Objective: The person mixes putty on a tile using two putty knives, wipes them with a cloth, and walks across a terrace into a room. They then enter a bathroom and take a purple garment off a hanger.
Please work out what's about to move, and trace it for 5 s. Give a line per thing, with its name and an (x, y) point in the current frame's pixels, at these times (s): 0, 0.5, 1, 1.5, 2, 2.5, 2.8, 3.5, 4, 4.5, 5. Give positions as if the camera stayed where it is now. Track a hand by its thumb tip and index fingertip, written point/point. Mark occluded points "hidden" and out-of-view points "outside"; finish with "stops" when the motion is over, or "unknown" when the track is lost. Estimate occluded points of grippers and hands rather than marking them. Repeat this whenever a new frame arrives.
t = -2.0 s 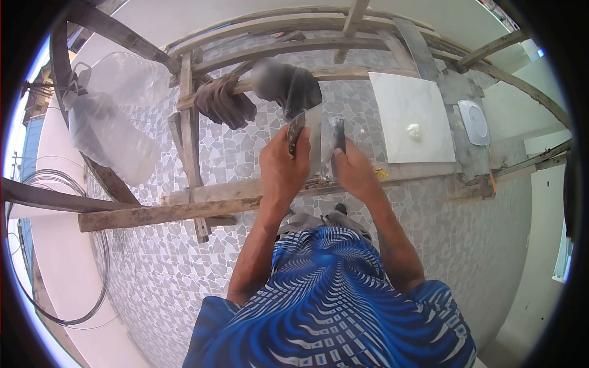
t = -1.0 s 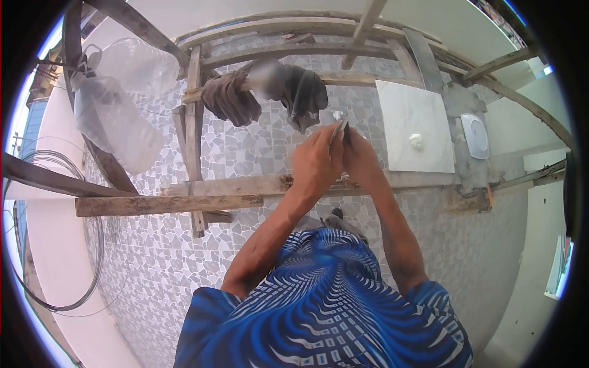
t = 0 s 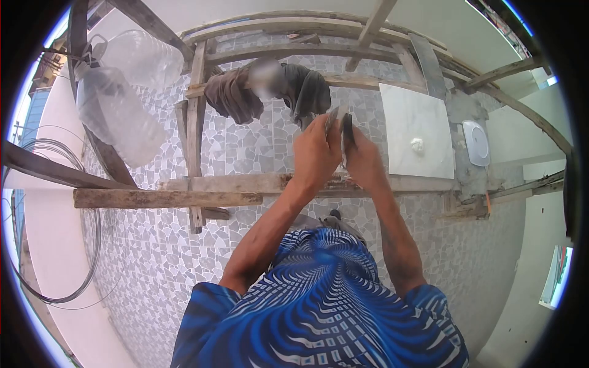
putty-crusted steel scraper blade: (333, 124) (329, 116) (323, 112) (328, 115) (333, 123) (320, 119) (328, 128) (331, 136) (324, 130) (330, 127) (349, 135)
dark steel scraper blade: (347, 135) (342, 137) (338, 137) (342, 138) (347, 135) (346, 138) (360, 123) (349, 132) (341, 131) (352, 123) (370, 120)
left hand: (337, 121)/(332, 116) (332, 118)/(329, 114) (325, 114)/(321, 115) (330, 122)/(328, 117) (336, 125)/(333, 121) (323, 120)/(320, 115) (328, 133)/(324, 126) (335, 135)/(334, 127) (328, 130)/(325, 125) (331, 132)/(330, 124) (343, 147)/(346, 136)
right hand: (351, 141)/(344, 119) (349, 144)/(341, 123) (345, 151)/(339, 123) (350, 151)/(343, 126) (350, 150)/(343, 120) (356, 144)/(350, 123) (366, 131)/(363, 115) (343, 152)/(339, 135) (340, 153)/(337, 133) (347, 144)/(343, 138) (355, 141)/(353, 137)

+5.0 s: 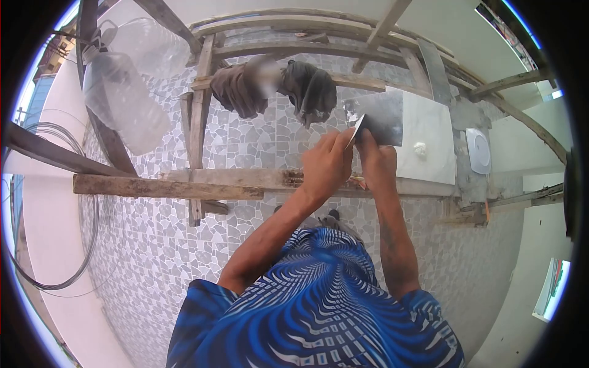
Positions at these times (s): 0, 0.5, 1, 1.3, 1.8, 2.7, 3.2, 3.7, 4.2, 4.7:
putty-crusted steel scraper blade: (355, 132) (357, 121) (352, 123) (366, 131) (366, 126) (356, 129) (348, 124) (318, 120) (315, 118) (303, 115)
dark steel scraper blade: (376, 119) (376, 120) (377, 123) (386, 120) (391, 122) (386, 122) (384, 123) (385, 125) (361, 122) (366, 138)
left hand: (349, 143)/(352, 132) (352, 135)/(355, 123) (344, 136)/(347, 125) (354, 150)/(363, 133) (354, 143)/(365, 128) (347, 143)/(352, 129) (341, 141)/(346, 126) (317, 125)/(315, 120) (315, 124)/(311, 118) (303, 117)/(299, 117)
right hand: (360, 138)/(359, 135) (361, 141)/(355, 136) (365, 140)/(362, 144) (367, 144)/(365, 135) (376, 141)/(373, 137) (373, 135)/(367, 137) (370, 139)/(365, 141) (374, 143)/(374, 130) (355, 137)/(350, 150) (361, 152)/(358, 150)

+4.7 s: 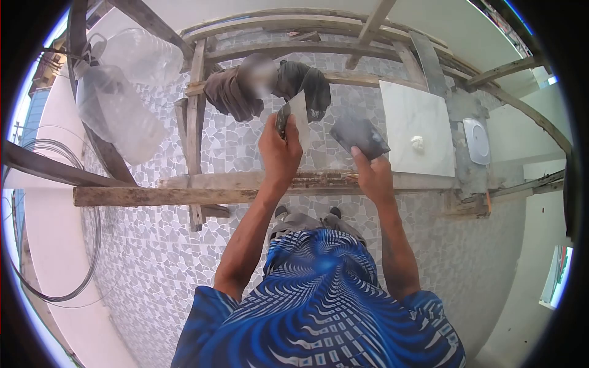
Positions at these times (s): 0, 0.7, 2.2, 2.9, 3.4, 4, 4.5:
putty-crusted steel scraper blade: (294, 118) (320, 138) (312, 153) (319, 149) (331, 145) (340, 143) (362, 140)
dark steel scraper blade: (359, 137) (373, 167) (384, 152) (366, 184) (360, 165) (383, 150) (382, 162)
left hand: (293, 120)/(289, 121) (312, 159)/(326, 155) (306, 139)/(302, 132) (318, 128)/(325, 133) (326, 121)/(325, 121) (323, 114)/(327, 117) (348, 110)/(348, 113)
right hand: (354, 152)/(351, 149) (400, 177)/(388, 162) (391, 151)/(386, 152) (372, 176)/(366, 178) (385, 176)/(381, 168) (401, 165)/(395, 152) (397, 176)/(393, 162)

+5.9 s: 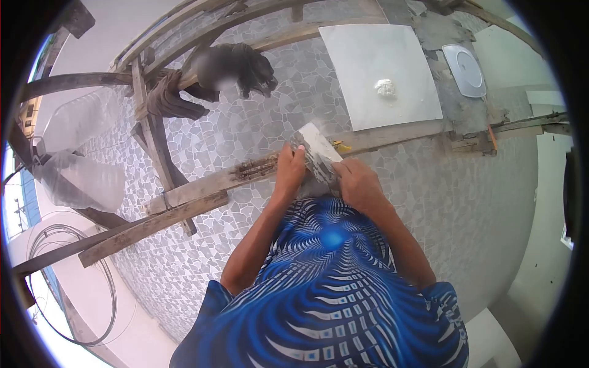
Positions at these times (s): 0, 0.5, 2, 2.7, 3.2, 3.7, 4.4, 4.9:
putty-crusted steel scraper blade: (316, 154) (280, 190) (212, 190) (209, 189) (208, 189) (214, 190) (212, 189) (206, 194)
dark steel scraper blade: (324, 182) (293, 209) (220, 203) (214, 201) (209, 187) (219, 206) (226, 208) (237, 198)
left hand: (300, 147)/(303, 147) (272, 200)/(274, 194) (206, 191)/(207, 189) (205, 192)/(205, 187) (206, 193)/(207, 188) (208, 191)/(209, 185) (203, 190)/(205, 185) (204, 206)/(208, 203)
right hand: (342, 178)/(337, 166) (306, 206)/(300, 197) (223, 203)/(222, 198) (215, 198)/(215, 193) (210, 191)/(214, 185) (222, 204)/(222, 198) (230, 204)/(231, 198) (239, 204)/(244, 198)

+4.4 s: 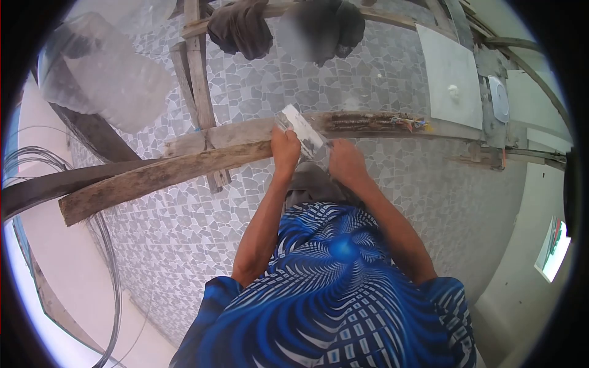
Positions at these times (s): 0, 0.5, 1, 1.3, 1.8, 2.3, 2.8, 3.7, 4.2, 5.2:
putty-crusted steel scraper blade: (301, 131) (304, 132) (303, 133) (300, 133) (299, 132) (294, 130) (239, 97) (233, 100) (254, 100) (422, 58)
dark steel scraper blade: (321, 155) (342, 146) (313, 152) (308, 150) (306, 147) (324, 153) (306, 140) (300, 149) (322, 161) (452, 183)
left hand: (289, 129)/(290, 124) (295, 148)/(304, 143) (303, 157)/(305, 143) (299, 153)/(286, 136) (298, 152)/(293, 145) (292, 149)/(283, 139) (239, 125)/(230, 114) (230, 127)/(222, 114) (242, 122)/(240, 110) (419, 64)/(415, 63)
right hand: (331, 151)/(332, 145) (346, 153)/(349, 148) (321, 156)/(321, 149) (316, 156)/(315, 148) (310, 155)/(315, 147) (325, 148)/(332, 139) (310, 126)/(305, 132) (303, 137)/(301, 145) (328, 157)/(329, 154) (459, 188)/(454, 183)

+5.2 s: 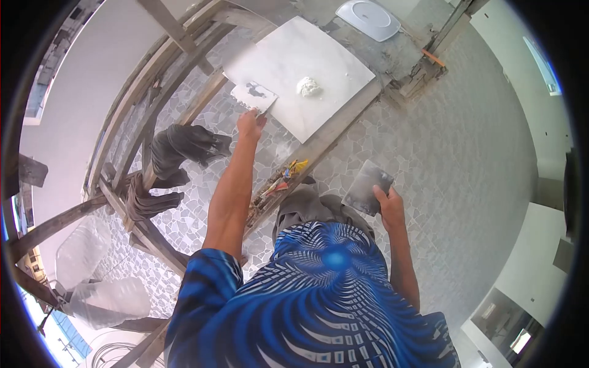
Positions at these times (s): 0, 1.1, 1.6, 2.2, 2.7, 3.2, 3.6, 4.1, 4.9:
dark steel scraper blade: (368, 188) (358, 204) (356, 202) (349, 198) (344, 209) (418, 279) (431, 321) (445, 339) (444, 358)
left hand: (255, 108)/(255, 106) (268, 104)/(266, 103) (269, 104)/(266, 101) (229, 131)/(230, 134) (337, 172)/(339, 173) (433, 255)/(428, 259) (446, 310)/(442, 310) (462, 320)/(460, 318) outside
right hand: (377, 188)/(374, 181) (367, 202)/(365, 197) (366, 202)/(366, 195) (359, 197)/(358, 190) (354, 214)/(351, 212) (426, 281)/(416, 281) (438, 324)/(430, 318) (447, 344)/(441, 340) (445, 360)/(441, 359)

